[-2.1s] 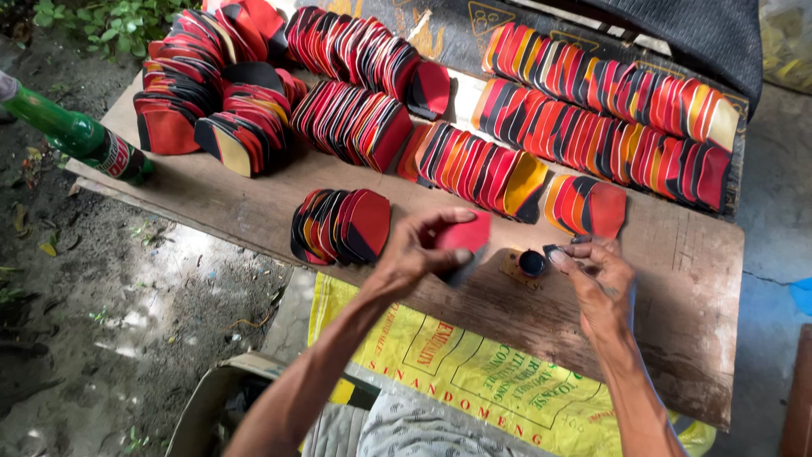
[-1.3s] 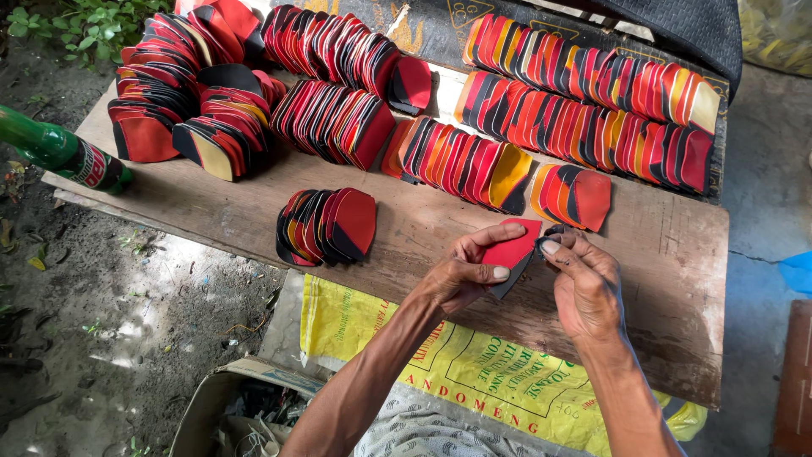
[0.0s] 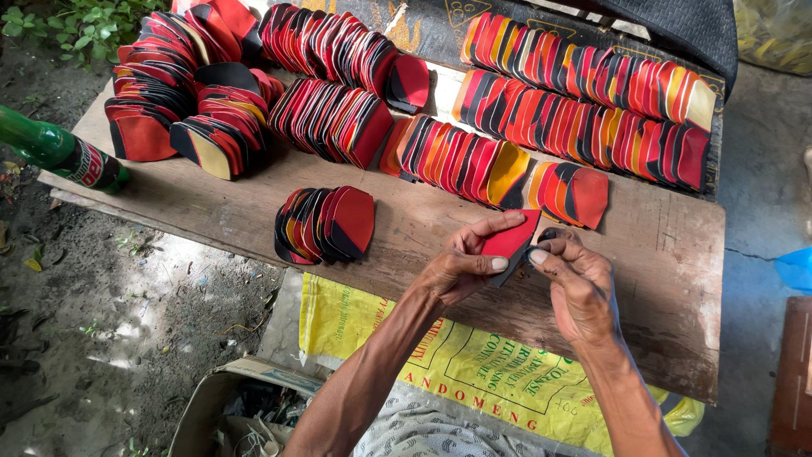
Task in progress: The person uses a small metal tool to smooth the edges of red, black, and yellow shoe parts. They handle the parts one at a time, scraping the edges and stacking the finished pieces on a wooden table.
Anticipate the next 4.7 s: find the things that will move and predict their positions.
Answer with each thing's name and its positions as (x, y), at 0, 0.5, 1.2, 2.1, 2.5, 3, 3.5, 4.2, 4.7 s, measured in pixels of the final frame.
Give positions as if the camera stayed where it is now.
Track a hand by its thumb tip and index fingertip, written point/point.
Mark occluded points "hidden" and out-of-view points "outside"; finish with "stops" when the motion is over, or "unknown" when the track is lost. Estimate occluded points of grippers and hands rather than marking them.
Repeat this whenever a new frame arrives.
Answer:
small dark edge tool: (533, 254) (519, 260) (516, 264) (558, 234) (549, 279) (554, 282) (552, 276) (512, 254) (516, 257)
crimson and black shoe part: (511, 241) (512, 229) (509, 228) (516, 256) (558, 159) (607, 199) (590, 199) stops
left hand: (502, 267)/(519, 218) (507, 251)/(520, 201) (505, 252)/(517, 201) (496, 280)/(525, 236) (542, 176)/(563, 144) (587, 207)/(600, 187) (414, 221)/(422, 179) (344, 220)/(343, 205) (357, 223)/(365, 216)
right hand: (540, 260)/(540, 255) (526, 267)/(525, 263) (522, 271)/(523, 268) (568, 237)/(569, 229) (555, 282)/(557, 274) (560, 288)/(561, 280) (559, 281)/(562, 272) (520, 255)/(517, 250) (522, 262)/(522, 254)

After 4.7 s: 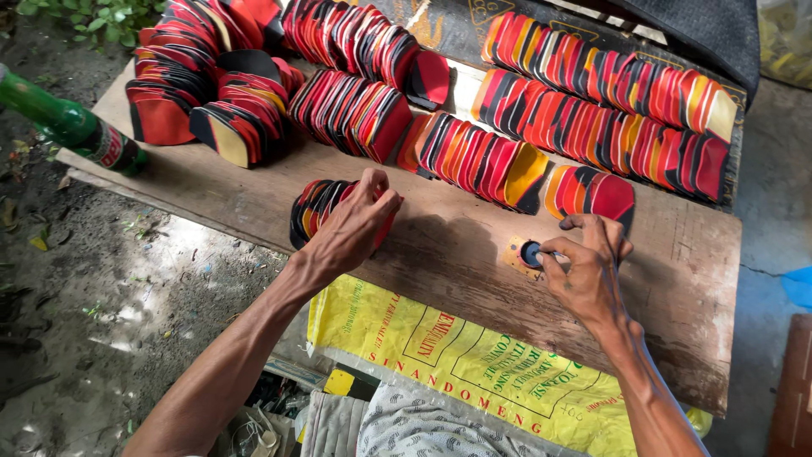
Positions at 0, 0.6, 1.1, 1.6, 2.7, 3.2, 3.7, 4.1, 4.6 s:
small dark edge tool: (538, 255) (550, 255) (559, 250) (545, 264) (568, 240) (574, 239) (599, 226) (556, 247) (559, 243)
orange-red and black shoe part: (383, 223) (464, 237) (522, 226) (530, 220) (538, 239) (540, 245) (535, 265) (499, 234) (495, 233)
left hand: (380, 215)/(389, 208) (461, 241)/(468, 210) (526, 251)/(528, 191) (536, 245)/(537, 186) (540, 261)/(550, 205) (539, 267)/(552, 212) (519, 284)/(547, 239) (493, 255)/(508, 206) (489, 249)/(503, 202)
right hand: (543, 260)/(544, 252) (554, 261)/(562, 250) (568, 259)/(567, 249) (550, 272)/(551, 265) (573, 244)/(573, 239) (581, 242)/(577, 240) (604, 229)/(606, 224) (567, 256)/(563, 244) (546, 253)/(531, 249)

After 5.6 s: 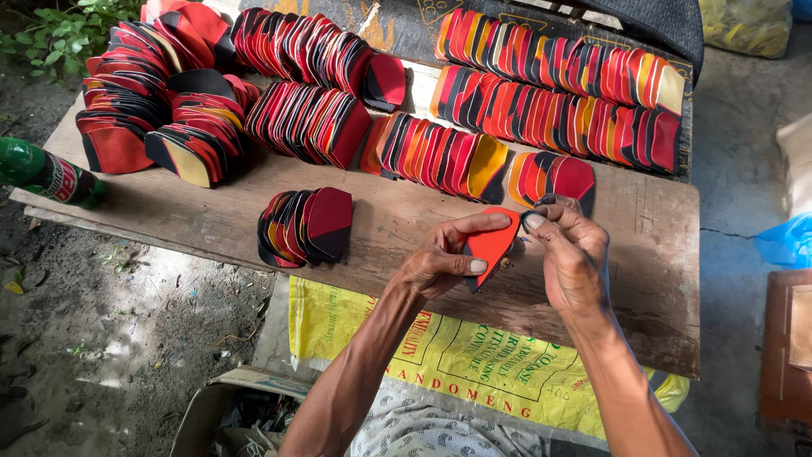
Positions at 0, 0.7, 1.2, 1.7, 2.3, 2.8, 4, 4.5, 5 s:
small dark edge tool: (527, 220) (516, 237) (517, 235) (504, 250) (514, 237) (542, 220) (537, 226) (509, 251) (517, 246)
orange-red and black shoe part: (491, 245) (490, 238) (493, 235) (490, 227) (492, 231) (497, 245) (496, 235) (493, 220) (498, 215)
left hand: (478, 271)/(501, 222) (482, 264)/(501, 214) (487, 261)/(504, 209) (491, 251)/(501, 198) (491, 254)/(504, 202) (481, 276)/(508, 223) (486, 266)/(506, 205) (494, 249)/(503, 188) (501, 242)/(499, 183)
right hand: (537, 223)/(533, 219) (525, 242)/(521, 237) (525, 241)/(522, 236) (508, 256)/(508, 251) (516, 241)/(519, 239) (549, 221)/(550, 214) (543, 229)/(544, 224) (512, 258)/(512, 254) (524, 252)/(523, 248)

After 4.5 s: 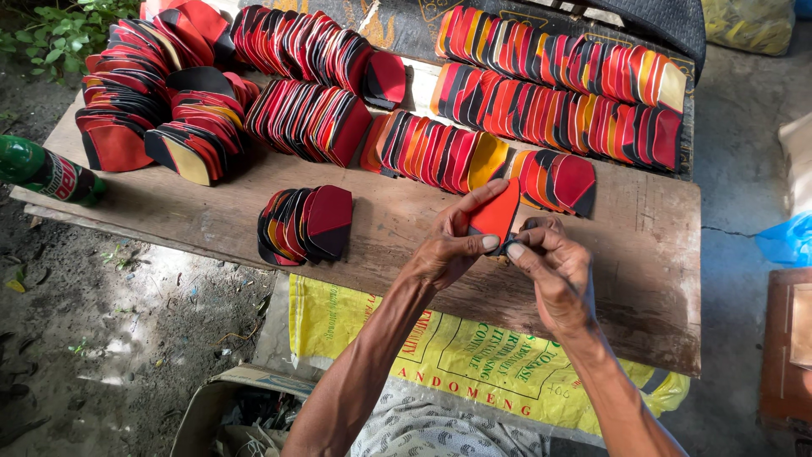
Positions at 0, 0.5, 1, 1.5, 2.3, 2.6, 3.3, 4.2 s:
small dark edge tool: (510, 248) (519, 242) (536, 277) (528, 281) (496, 242) (497, 239) (509, 243) (508, 240)
orange-red and black shoe part: (495, 216) (499, 211) (588, 169) (600, 195) (580, 190) stops
red and dark brown shoe part: (330, 220) (330, 220) (330, 220) (330, 220) (330, 220) (364, 227) (448, 244) (484, 250)
left hand: (496, 245)/(505, 185) (503, 238)/(501, 180) (572, 164)/(591, 138) (584, 189)/(603, 167) (321, 220)/(340, 192) (330, 217)/(345, 196) (451, 250)/(452, 219) (482, 260)/(496, 225)
right hand: (514, 254)/(514, 250) (526, 249)/(524, 245) (541, 285)/(541, 281) (533, 286)/(532, 279) (504, 244)/(500, 237) (502, 244)/(500, 234) (512, 248)/(515, 242) (516, 249)/(516, 245)

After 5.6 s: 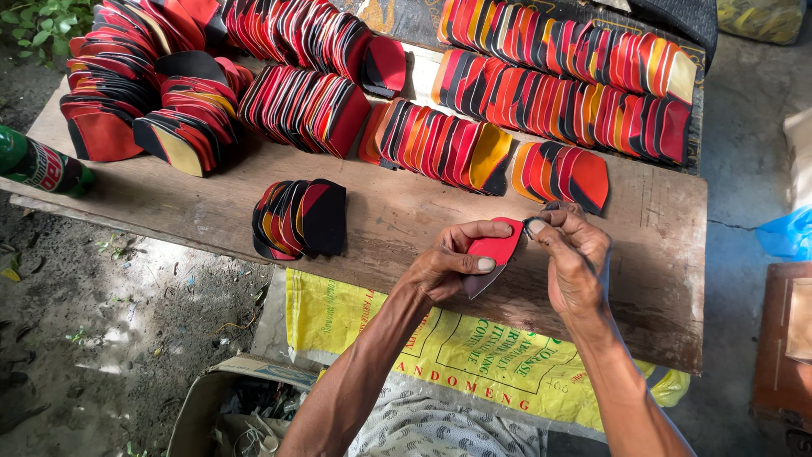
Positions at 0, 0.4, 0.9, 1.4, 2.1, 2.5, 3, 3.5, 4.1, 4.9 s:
small dark edge tool: (529, 227) (515, 241) (526, 227) (513, 247) (517, 247) (514, 253) (522, 231) (531, 223) (527, 248) (523, 261)
red and dark brown shoe part: (492, 254) (494, 236) (499, 232) (497, 221) (498, 217) (496, 213) (500, 221) (503, 228) (498, 226) (543, 151)
left hand: (486, 269)/(506, 232) (492, 254)/(504, 210) (495, 259)/(510, 202) (497, 249)/(508, 190) (499, 244)/(509, 184) (497, 238)/(503, 181) (499, 251)/(510, 190) (495, 258)/(514, 197) (489, 249)/(507, 197) (530, 167)/(547, 130)
right hand: (536, 230)/(537, 225) (522, 249)/(521, 243) (532, 230)/(531, 223) (519, 252)/(516, 248) (524, 254)/(523, 250) (517, 259)/(519, 254) (525, 236)/(528, 234) (539, 225)/(539, 223) (533, 252)/(533, 246) (527, 267)/(526, 266)

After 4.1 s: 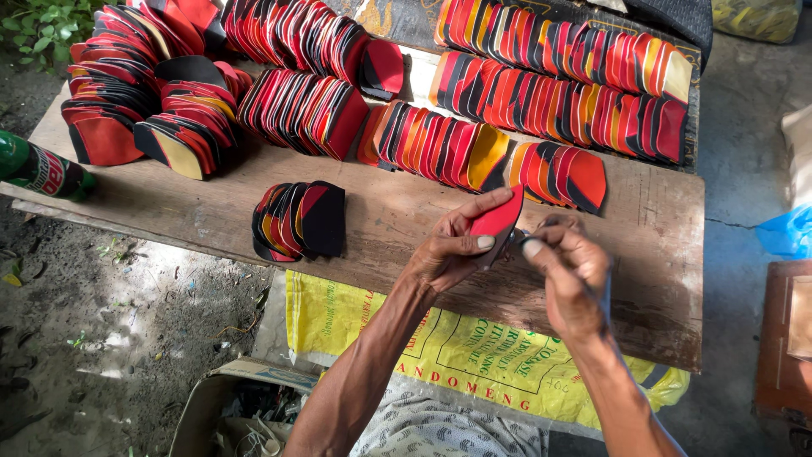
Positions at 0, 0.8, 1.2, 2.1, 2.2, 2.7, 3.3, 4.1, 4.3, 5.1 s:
small dark edge tool: (525, 245) (522, 259) (532, 262) (519, 239) (504, 236) (503, 236) (514, 234) (519, 235) (527, 226) (536, 225)
red and dark brown shoe part: (496, 223) (540, 149) (615, 176) (593, 184) stops
black shoe part: (324, 220) (324, 220) (324, 220) (324, 220) (324, 220) (335, 223) (456, 236) (491, 250) (494, 257) (493, 258)
left hand: (487, 247)/(505, 195) (527, 165)/(544, 128) (604, 171)/(610, 157) (336, 230)/(339, 190) (327, 229)/(329, 190) (328, 227)/(339, 221) (453, 254)/(458, 205) (483, 271)/(499, 219) (481, 279)/(502, 228) (481, 281)/(504, 231)
right hand: (532, 249)/(532, 243) (526, 264)/(525, 264) (535, 266)/(535, 265) (524, 246)/(527, 235) (512, 241)/(511, 230) (509, 238)/(503, 231) (515, 240)/(524, 229) (528, 242)/(525, 234) (536, 229)/(535, 221) (546, 227)/(545, 219)

